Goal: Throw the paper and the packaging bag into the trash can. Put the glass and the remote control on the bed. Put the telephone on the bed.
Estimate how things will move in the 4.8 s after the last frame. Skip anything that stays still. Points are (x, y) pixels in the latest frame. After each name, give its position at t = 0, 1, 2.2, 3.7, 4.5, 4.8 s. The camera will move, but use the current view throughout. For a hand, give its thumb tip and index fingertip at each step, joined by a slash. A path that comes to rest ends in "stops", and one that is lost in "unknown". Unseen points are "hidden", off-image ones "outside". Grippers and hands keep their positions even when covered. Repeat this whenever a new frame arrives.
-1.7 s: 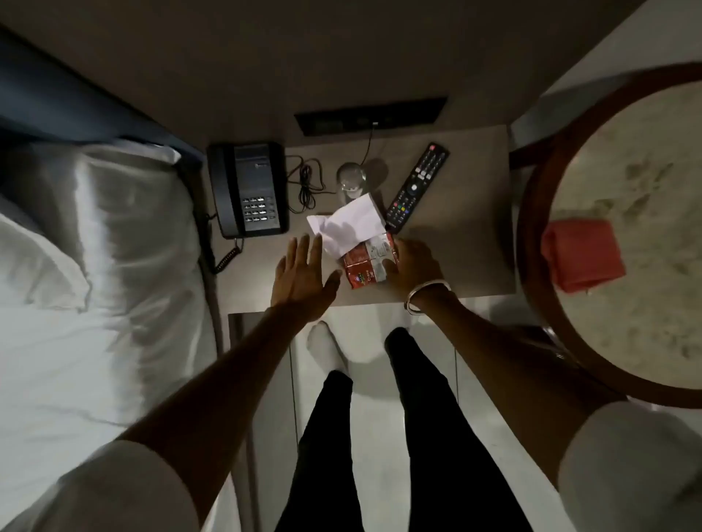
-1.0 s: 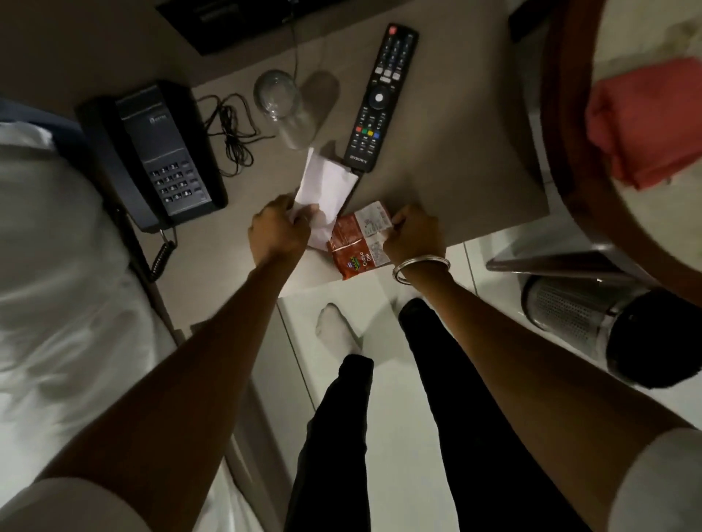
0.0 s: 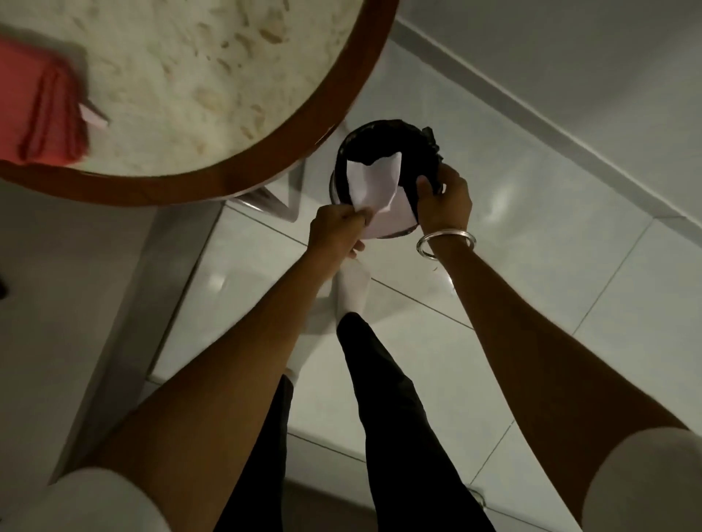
left hand: (369, 212)/(363, 216) outside outside outside outside outside
right hand: (424, 182)/(437, 170) (9, 298)/(2, 252) outside outside outside outside

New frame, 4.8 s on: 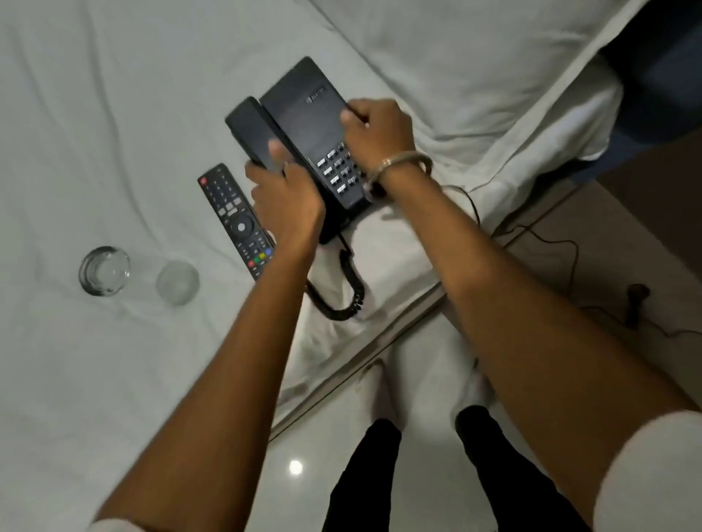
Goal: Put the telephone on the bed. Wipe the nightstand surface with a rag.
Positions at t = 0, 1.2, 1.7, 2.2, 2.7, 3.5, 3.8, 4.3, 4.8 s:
black corded telephone: (308, 148) hidden hidden hidden hidden hidden hidden (363, 187) (363, 187)
red rag: hidden outside outside outside outside outside (669, 310) (563, 261) (523, 340)
left hand: (269, 145)/(255, 162) outside (691, 428)/outside (694, 358)/outside (662, 406)/(690, 383) (620, 351)/(633, 318) (630, 309)/(633, 268) (600, 256)/(601, 223) (551, 293)/(556, 263)
right hand: (349, 119)/(351, 137) outside outside outside outside outside (648, 306)/(661, 285) (513, 269)/(539, 245) (513, 351)/(522, 323)

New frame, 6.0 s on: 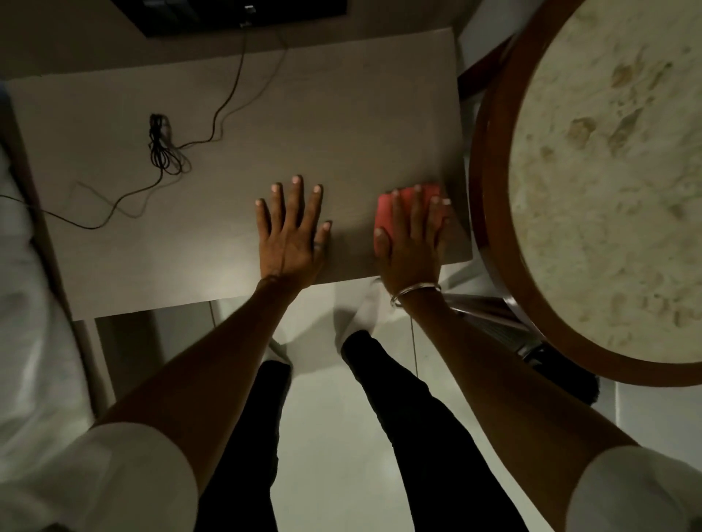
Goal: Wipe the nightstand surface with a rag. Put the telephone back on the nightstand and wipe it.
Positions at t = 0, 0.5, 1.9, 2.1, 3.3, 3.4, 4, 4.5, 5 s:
black corded telephone: outside outside (58, 202) (65, 159) (69, 130) stops
red rag: (412, 218) (354, 221) (354, 221) (354, 221) (358, 213) (351, 213) (52, 120) (45, 87) outside
left hand: (321, 223)/(305, 187) (39, 269)/outside outside outside/(35, 144) (122, 230)/(54, 215) (124, 223)/(48, 213) (123, 214)/(43, 210) stops
right hand: (375, 231)/(393, 197) (61, 294)/(33, 229) (86, 171)/(90, 191) (91, 133)/(90, 167) (290, 215)/(339, 191) (290, 219)/(336, 187) (61, 169)/(41, 115) (37, 126)/(27, 75) (18, 158)/outside

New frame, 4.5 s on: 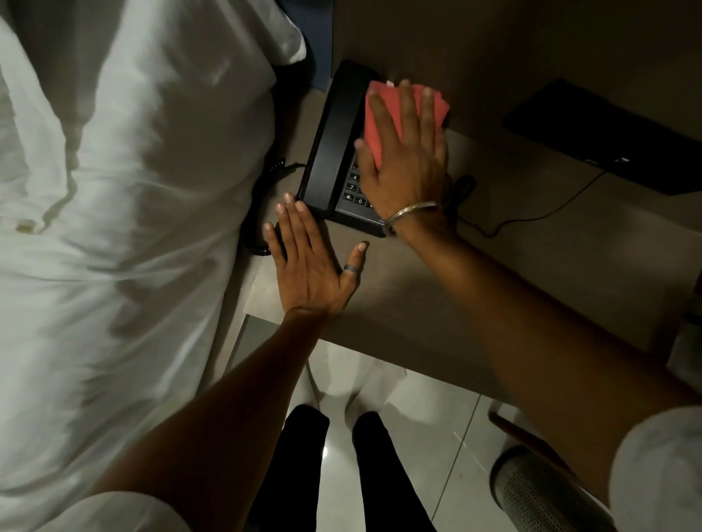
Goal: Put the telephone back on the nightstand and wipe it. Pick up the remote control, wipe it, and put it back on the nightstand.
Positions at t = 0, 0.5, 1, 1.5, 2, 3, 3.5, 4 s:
black remote control: outside outside outside outside outside (400, 363) (512, 345) (618, 328)
red rag: (404, 121) (364, 122) (343, 113) (355, 205) (320, 341) (522, 374) (594, 291) (625, 222)
left hand: (359, 241)/(295, 202) (357, 240)/(295, 202) (355, 241)/(296, 201) (354, 246)/(296, 203) (134, 317)/outside (418, 386)/(400, 347) unknown
right hand: (363, 141)/(382, 97) (341, 164)/(330, 110) (320, 151)/(319, 102) (364, 244)/(337, 203) (328, 311)/(312, 314) (552, 361)/(531, 321) (552, 313)/(566, 251) (556, 251)/(593, 193)

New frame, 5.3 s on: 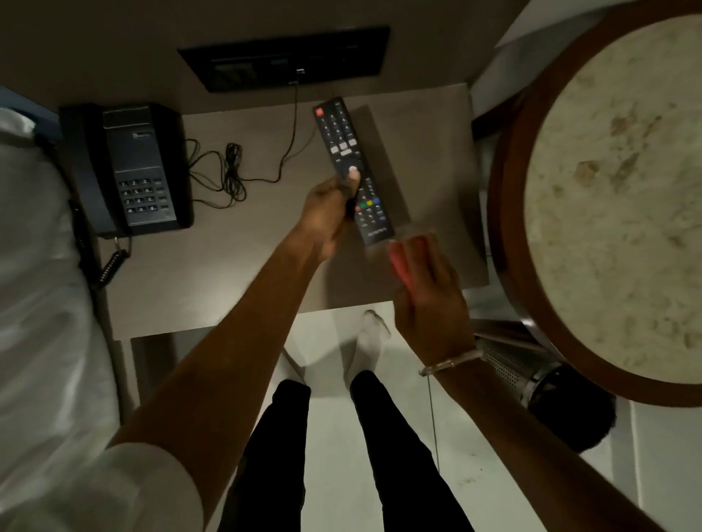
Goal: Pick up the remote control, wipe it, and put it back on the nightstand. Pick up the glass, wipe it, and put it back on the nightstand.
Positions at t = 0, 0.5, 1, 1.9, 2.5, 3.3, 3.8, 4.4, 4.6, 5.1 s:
clear drinking glass: outside outside outside outside outside (222, 239) (245, 221) (269, 215) (272, 202) (295, 174)
black remote control: (353, 171) (417, 202) (423, 203) stops
red rag: (407, 261) (458, 255) (436, 245) (26, 392) outside (152, 169) (214, 158) (302, 223) (337, 259) (356, 233)
left hand: (362, 181)/(369, 185) (427, 212)/(419, 206) (398, 200)/(392, 215) outside outside (193, 217)/(219, 195) (227, 188)/(264, 180) (274, 197)/(299, 200) (287, 191)/(273, 183) (326, 194)/(292, 150)
right hand: (402, 282)/(405, 243) (451, 269)/(461, 231) (420, 258)/(430, 222) (65, 422)/(10, 382) (38, 455)/outside (144, 199)/(129, 173) (217, 190)/(204, 156) (281, 210)/(283, 181) (327, 243)/(323, 221) (352, 211)/(362, 193)

